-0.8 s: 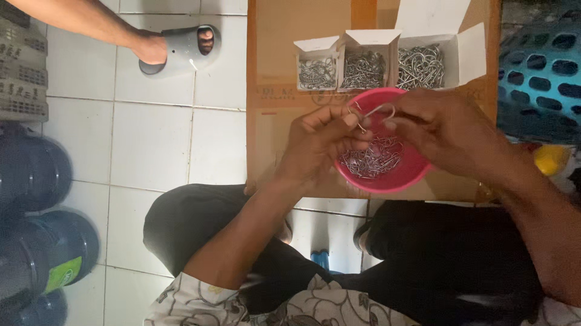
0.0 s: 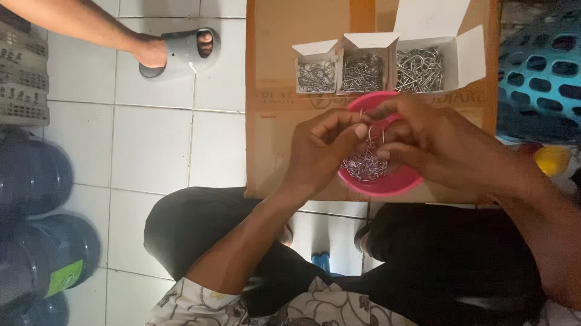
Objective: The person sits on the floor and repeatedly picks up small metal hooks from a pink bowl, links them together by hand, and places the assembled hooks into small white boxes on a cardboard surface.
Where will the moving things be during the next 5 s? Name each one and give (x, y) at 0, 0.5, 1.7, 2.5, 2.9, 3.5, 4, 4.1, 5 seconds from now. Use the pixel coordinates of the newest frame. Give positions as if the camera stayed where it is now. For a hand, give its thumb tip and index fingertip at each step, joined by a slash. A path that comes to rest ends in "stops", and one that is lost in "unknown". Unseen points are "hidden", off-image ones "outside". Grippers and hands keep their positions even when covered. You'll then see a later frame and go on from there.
small bunch of metal hooks: (366, 124) (369, 127) (360, 114) (343, 105) (341, 105) (339, 107) (355, 116) (353, 114) (332, 104)
large metal hook: (381, 134) (385, 133) (370, 122) hidden hidden hidden hidden hidden hidden
small metal hook: hidden hidden hidden hidden hidden hidden (374, 146) (374, 140) (355, 104)
left hand: (363, 129)/(368, 124) (366, 134)/(369, 136) (359, 124)/(363, 118) (342, 112)/(346, 109) (340, 111)/(343, 107) (337, 113)/(341, 107) (353, 124)/(356, 121) (352, 123)/(356, 120) (326, 107)/(328, 99)
right hand: (380, 156)/(368, 126) (389, 144)/(389, 120) (373, 133)/(367, 129) (416, 89)/(417, 92) (372, 138)/(364, 129) (372, 141)/(380, 136) (386, 150)/(388, 160) (385, 146)/(389, 153) (355, 109)/(364, 107)

